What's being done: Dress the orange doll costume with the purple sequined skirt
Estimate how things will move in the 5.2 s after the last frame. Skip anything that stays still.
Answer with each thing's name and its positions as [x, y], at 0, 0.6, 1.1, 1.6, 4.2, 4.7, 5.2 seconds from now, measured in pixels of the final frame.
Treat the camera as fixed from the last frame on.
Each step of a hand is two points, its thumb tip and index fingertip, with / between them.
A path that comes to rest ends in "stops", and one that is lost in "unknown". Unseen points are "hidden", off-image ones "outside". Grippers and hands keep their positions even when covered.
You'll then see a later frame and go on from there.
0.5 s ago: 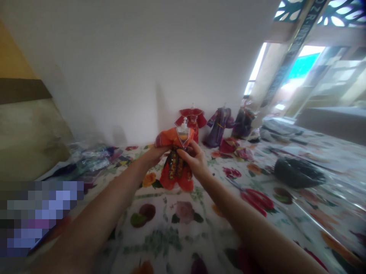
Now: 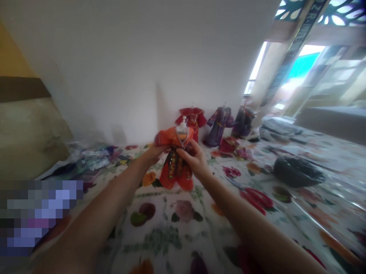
orange doll costume on mini mannequin: [177, 153] [176, 154] [178, 156] [181, 159] [195, 167] [195, 167] [192, 169]
purple sequined doll skirt: [177, 164] [177, 164] [180, 165] [185, 167] [202, 177] stops
left hand: [176, 145]/[176, 140] [175, 146]/[179, 144] [178, 145]/[182, 144] [179, 147]/[182, 141] unknown
right hand: [178, 150]/[179, 142] [180, 152]/[178, 143] [185, 151]/[180, 142] [184, 151]/[182, 143] [201, 160]/[195, 154] [203, 161]/[198, 153] [202, 159]/[203, 152]

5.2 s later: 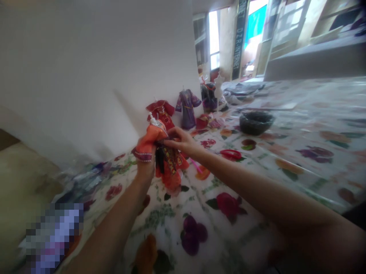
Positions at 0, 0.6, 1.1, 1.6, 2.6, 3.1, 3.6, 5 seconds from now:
orange doll costume on mini mannequin: [162, 154] [164, 154] [166, 152] [164, 152] [169, 150] [170, 149] stops
left hand: [156, 142]/[152, 134] [158, 141]/[151, 134] [157, 142]/[152, 135] [158, 141]/[152, 136] [154, 143]/[158, 138] [164, 147]/[160, 139] [165, 146]/[160, 139] [167, 140]/[161, 139]
right hand: [164, 143]/[166, 137] [167, 141]/[168, 140] [169, 140]/[170, 136] [165, 148]/[168, 141] [170, 147]/[173, 140] [172, 146]/[170, 138] [177, 131]/[172, 132] [173, 140]/[172, 132]

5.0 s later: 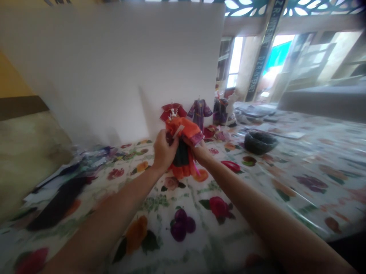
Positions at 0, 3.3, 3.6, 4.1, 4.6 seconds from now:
orange doll costume on mini mannequin: [181, 146] [167, 199] [179, 199] [181, 199] [172, 169]
left hand: [178, 136]/[173, 134] [164, 218]/[158, 181] [183, 270]/[178, 248] [175, 251]/[181, 244] [159, 165]/[161, 159]

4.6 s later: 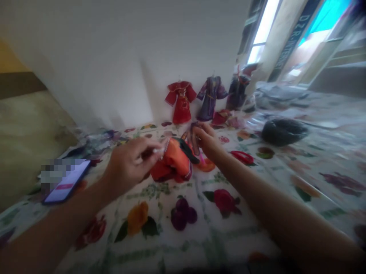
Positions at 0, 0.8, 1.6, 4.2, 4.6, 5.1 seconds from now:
orange doll costume on mini mannequin: [174, 160] [166, 132] [148, 133] [143, 145] [142, 136] [142, 136]
purple sequined doll skirt: [191, 136] [199, 135] [202, 132] [194, 137] [193, 141] [207, 153]
left hand: [159, 155]/[161, 149] [152, 100]/[155, 101] [134, 83]/[138, 86] [122, 125]/[123, 121] [114, 133]/[111, 118] [200, 151]/[199, 151]

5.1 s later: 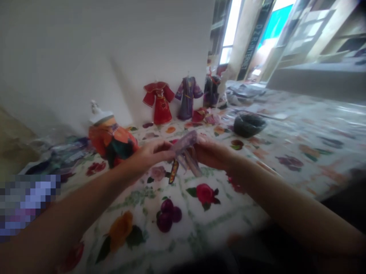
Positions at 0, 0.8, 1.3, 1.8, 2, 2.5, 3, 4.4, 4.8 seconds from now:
purple sequined doll skirt: [184, 154] [219, 171] [193, 175] [190, 174] [190, 176] [200, 162] [198, 159] [184, 162] [189, 166]
left hand: [178, 153]/[178, 152] [211, 164]/[206, 166] [185, 165]/[182, 166] [185, 164]/[184, 164] [189, 164]/[186, 163] [195, 152]/[191, 152] [194, 151]/[188, 152] [178, 147]/[179, 147] [186, 156]/[187, 153]
right hand: [197, 138]/[185, 145] [234, 156]/[221, 152] [214, 158]/[209, 157] [200, 183]/[197, 182] [199, 181]/[198, 180] [214, 160]/[194, 154] [196, 170]/[194, 160] [213, 158]/[208, 144] [199, 150]/[190, 141]

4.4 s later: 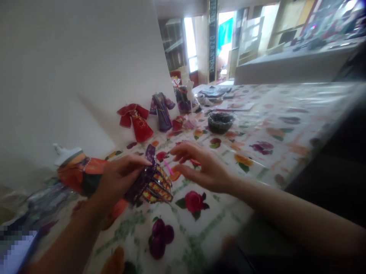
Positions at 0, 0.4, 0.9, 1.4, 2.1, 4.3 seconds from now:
orange doll costume on mini mannequin: [86, 174] [86, 174] [86, 174] [86, 174] [86, 174] [90, 187]
purple sequined doll skirt: [151, 181] [158, 183] [156, 187] [158, 188] [179, 210] [161, 195]
left hand: [146, 167]/[148, 166] [156, 173]/[158, 169] [157, 175]/[160, 171] [152, 174]/[155, 173] [168, 190]/[166, 196] [54, 172]/[60, 173]
right hand: [176, 169]/[170, 157] [169, 163]/[160, 156] [165, 162]/[160, 154] [170, 172]/[163, 164] [180, 185]/[178, 185] [88, 159]/[86, 161]

